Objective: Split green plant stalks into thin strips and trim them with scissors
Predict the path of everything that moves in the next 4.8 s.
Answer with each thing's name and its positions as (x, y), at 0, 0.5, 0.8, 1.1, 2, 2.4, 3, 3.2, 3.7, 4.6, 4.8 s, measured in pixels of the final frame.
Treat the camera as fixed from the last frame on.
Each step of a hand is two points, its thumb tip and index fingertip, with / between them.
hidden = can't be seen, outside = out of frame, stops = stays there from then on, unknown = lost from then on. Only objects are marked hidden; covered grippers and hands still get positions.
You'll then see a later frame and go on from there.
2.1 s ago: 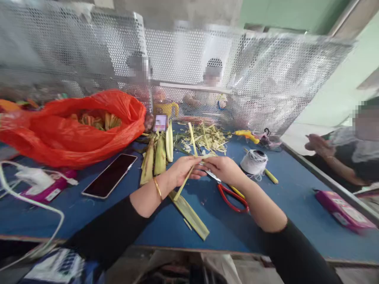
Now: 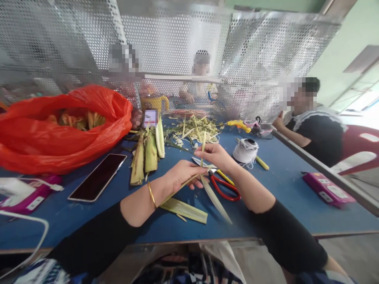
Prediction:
thin green leaf strips: (202, 171) (192, 160) (188, 154) (189, 152) (191, 154) (191, 157) (188, 154) (184, 151) (188, 153) (197, 155) (196, 153)
left hand: (209, 170)/(209, 175) (194, 157)/(195, 161) (191, 154)/(191, 154) (191, 152)/(193, 151) (195, 155)/(196, 152) (196, 154)/(197, 152) (192, 153)/(190, 149) (189, 150)/(185, 146) (195, 152)/(191, 150) (206, 161)/(203, 160) (204, 160)/(200, 159)
right hand: (194, 153)/(196, 157) (197, 153)/(195, 157) (194, 155)/(193, 161) (196, 156)/(193, 158) (194, 154)/(193, 155) (199, 154)/(198, 157) (191, 155)/(193, 157) (191, 161)/(186, 157) (189, 158)/(193, 152) (199, 153)/(200, 157) (199, 152)/(202, 155)

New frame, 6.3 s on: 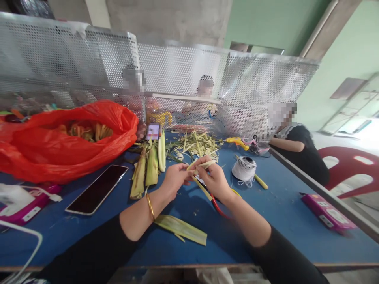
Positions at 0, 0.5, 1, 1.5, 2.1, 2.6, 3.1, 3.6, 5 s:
thin green leaf strips: (194, 168) (196, 168) (193, 167) (194, 168) (195, 167) (196, 168) (199, 169) (208, 185) (194, 171)
left hand: (197, 171)/(194, 170) (198, 172)/(194, 170) (197, 169)/(193, 167) (195, 169)/(194, 168) (197, 172)/(196, 170) (197, 172)/(197, 170) (196, 175)/(200, 172) (211, 190)/(210, 190) (199, 174)/(197, 179)
right hand: (196, 167)/(194, 168) (201, 159)/(199, 159) (197, 168)/(199, 173) (198, 171)/(199, 175) (199, 172)/(201, 176) (198, 167)/(203, 174) (199, 164)/(200, 169) (205, 170)/(210, 173) (201, 167)/(200, 173)

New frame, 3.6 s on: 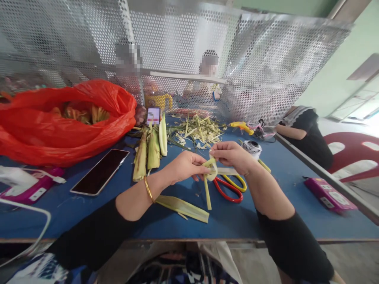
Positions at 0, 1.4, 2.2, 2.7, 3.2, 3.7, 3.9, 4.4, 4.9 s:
thin green leaf strips: (211, 168) (197, 155) (191, 149) (191, 148) (191, 149) (192, 147) (191, 146) (198, 156) (201, 162)
left hand: (214, 173)/(214, 173) (202, 157)/(200, 162) (202, 152)/(195, 155) (200, 149)/(195, 151) (195, 148)/(194, 150) (199, 150)/(193, 151) (192, 147)/(191, 149) (200, 151)/(199, 159) (203, 160)/(195, 168)
right hand: (208, 154)/(213, 157) (204, 151)/(203, 157) (186, 165)/(186, 168) (187, 170)/(188, 177) (186, 175)/(183, 178) (199, 153)/(201, 160) (205, 153)/(205, 162) (200, 148)/(203, 156) (200, 148)/(207, 155)

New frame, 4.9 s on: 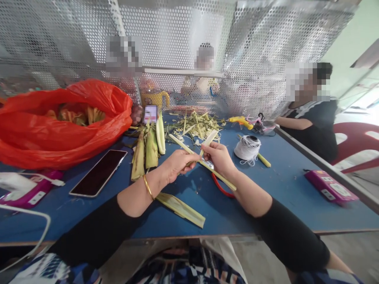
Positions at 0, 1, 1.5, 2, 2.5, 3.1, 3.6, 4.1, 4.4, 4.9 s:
thin green leaf strips: (200, 159) (203, 163) (196, 154) (196, 157) (190, 140) (192, 145) (188, 143) (194, 150) (197, 145) (193, 147)
left hand: (201, 157)/(193, 165) (209, 165)/(200, 177) (201, 153)/(195, 163) (201, 157)/(193, 164) (194, 145)/(195, 142) (199, 146)/(198, 148) (192, 145)/(192, 145) (192, 143)/(193, 153) (188, 137)/(191, 145) (198, 147)/(193, 153)
right hand: (198, 144)/(205, 152) (194, 150)/(200, 156) (196, 147)/(200, 157) (199, 153)/(199, 161) (252, 117)/(243, 121) (192, 156)/(195, 166) (191, 155)/(192, 162) (193, 150)/(196, 161) (194, 148)/(198, 156) (191, 154)/(195, 163)

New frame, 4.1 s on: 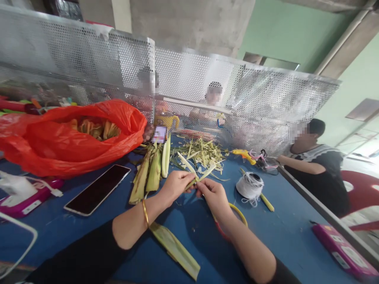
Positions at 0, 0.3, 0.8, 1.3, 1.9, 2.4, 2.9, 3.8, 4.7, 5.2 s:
thin green leaf strips: (197, 181) (201, 176) (196, 178) (192, 177) (198, 187) (200, 195) (202, 199) (194, 178) (194, 178) (191, 177)
left hand: (196, 173)/(195, 184) (193, 167)/(195, 174) (201, 179)/(195, 184) (198, 177)/(195, 178) (206, 188)/(201, 195) (207, 190)/(205, 199) (211, 201)/(205, 210) (200, 180)/(198, 181) (201, 180)/(200, 182) (195, 179)/(194, 182)
right hand: (196, 182)/(198, 193) (198, 179)/(200, 188) (193, 184)/(196, 195) (193, 182)/(196, 195) (205, 176)/(205, 183) (209, 174)/(206, 180) (198, 183)/(204, 188) (199, 184)/(196, 187) (192, 190)/(195, 199) (196, 184)/(198, 193)

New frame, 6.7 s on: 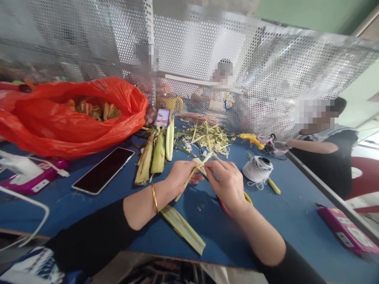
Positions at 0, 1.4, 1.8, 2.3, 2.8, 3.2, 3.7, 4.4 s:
thin green leaf strips: (199, 164) (204, 165) (204, 166) (197, 161) (202, 163) (208, 164) (201, 161) (198, 158)
left hand: (201, 165)/(203, 168) (208, 167)/(208, 165) (211, 170)/(209, 167) (200, 161)/(193, 159) (208, 167)/(202, 168) (214, 170)/(209, 171) (210, 165)/(204, 167) (200, 157)/(200, 158)
right hand: (207, 167)/(204, 171) (208, 164)/(208, 168) (207, 165)/(209, 171) (205, 171)/(197, 164) (207, 165)/(202, 168) (211, 163)/(215, 171) (207, 165)/(207, 169) (209, 169)/(206, 163)

